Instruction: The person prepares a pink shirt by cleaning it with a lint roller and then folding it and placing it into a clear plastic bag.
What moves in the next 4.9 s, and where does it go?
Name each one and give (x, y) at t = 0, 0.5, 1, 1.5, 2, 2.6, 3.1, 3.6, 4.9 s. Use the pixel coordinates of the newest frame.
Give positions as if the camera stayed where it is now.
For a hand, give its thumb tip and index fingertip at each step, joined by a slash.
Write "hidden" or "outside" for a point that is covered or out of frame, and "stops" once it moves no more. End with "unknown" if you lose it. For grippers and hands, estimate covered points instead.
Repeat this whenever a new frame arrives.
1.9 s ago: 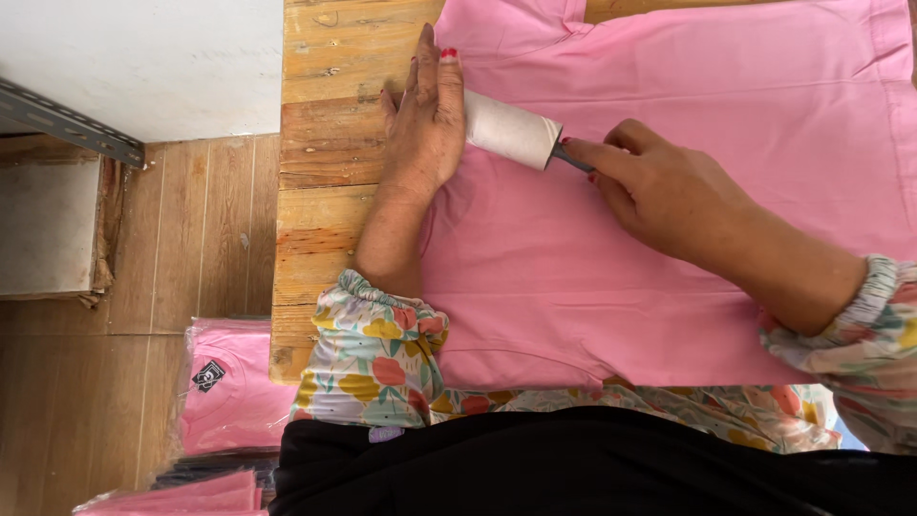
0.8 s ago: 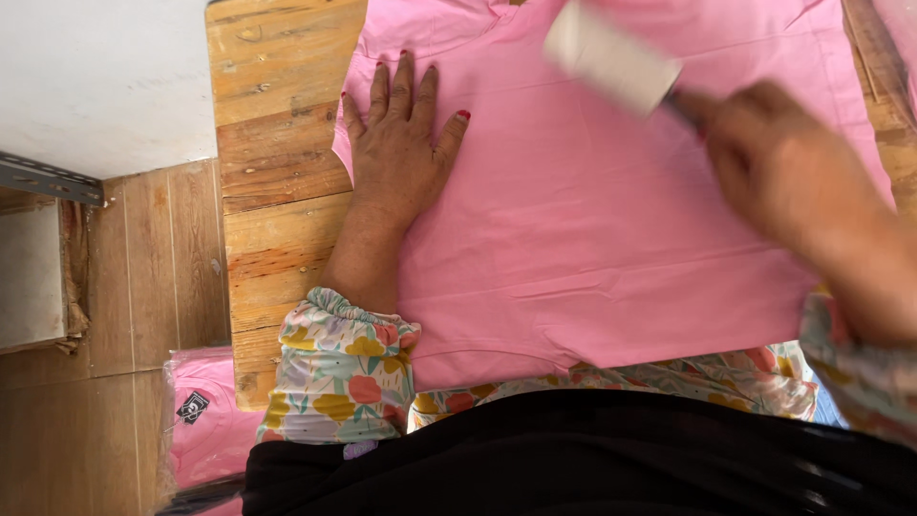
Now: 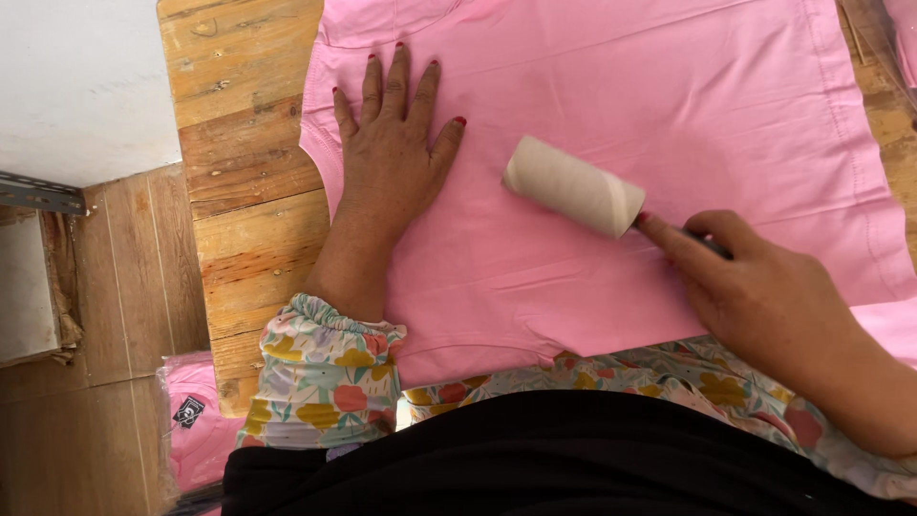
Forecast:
lint roller: (595, 198) (612, 168) (618, 119) (722, 62) (696, 173) (696, 234) (563, 251) (684, 92) outside
left hand: (459, 122)/(433, 57) (425, 195)/(393, 133) (427, 248)/(377, 184) (440, 253)/(399, 186) (440, 252)/(401, 185) (436, 253)/(400, 186) (434, 255)/(397, 187) (435, 254)/(397, 188) (426, 247)/(393, 192)
right hand: (688, 280)/(646, 218) (713, 250)/(667, 188) (698, 196)/(666, 136) (772, 121)/(748, 71) (762, 271)/(751, 196) (771, 335)/(754, 268) (660, 326)/(619, 272) (747, 177)/(724, 112) (747, 25)/outside

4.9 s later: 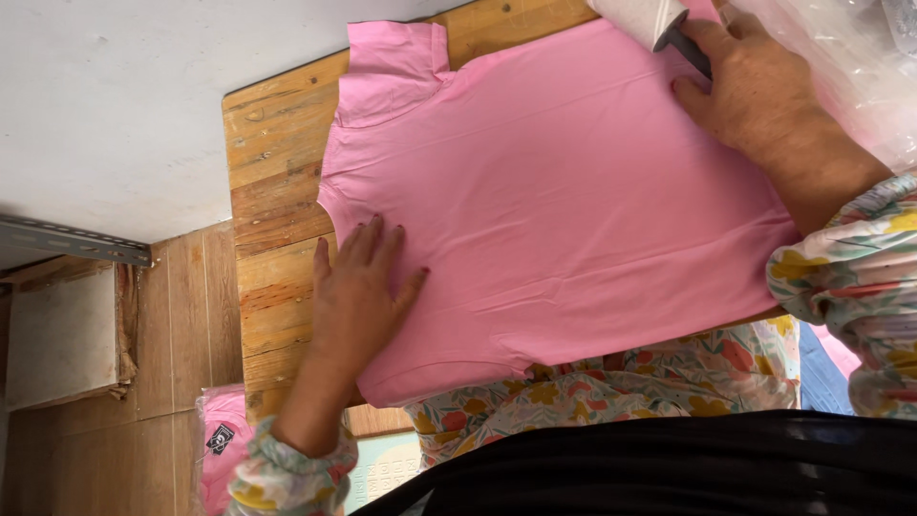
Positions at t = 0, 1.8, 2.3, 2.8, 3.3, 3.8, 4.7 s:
pink T-shirt: (566, 193) (478, 56) (544, 183) stops
lint roller: (653, 20) hidden (649, 182) (613, 61) (470, 191) (442, 170) (377, 163)
left hand: (422, 271)/(396, 227) (118, 179)/(133, 149) (448, 338)/(442, 287) (543, 327)/(527, 263) stops

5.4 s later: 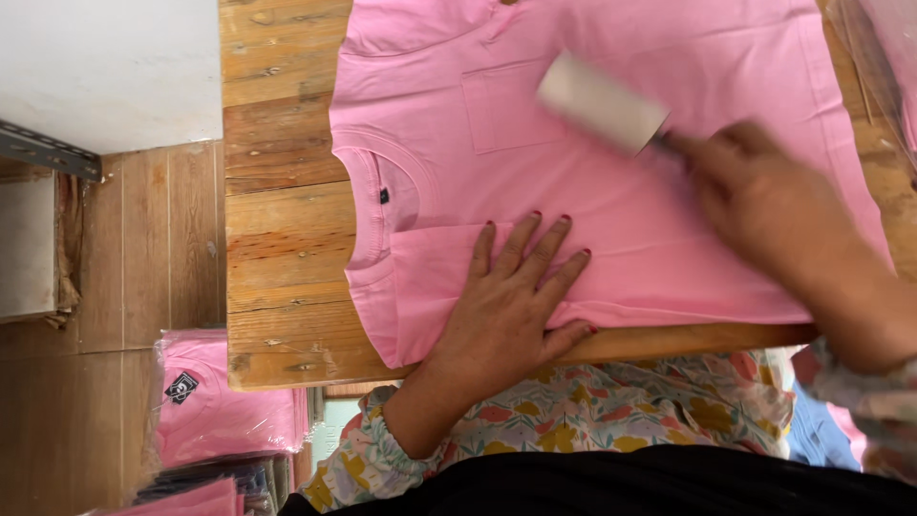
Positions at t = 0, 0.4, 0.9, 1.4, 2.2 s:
lint roller: (620, 113) (676, 113) (756, 163) (709, 184) (639, 216)
left hand: (591, 326)/(585, 253) (587, 325)/(583, 264) (582, 338)/(578, 316) (567, 334)/(572, 325) (569, 336)/(572, 324)
right hand: (692, 177)/(669, 123) (754, 189)/(724, 136) (820, 243)/(796, 202) unknown

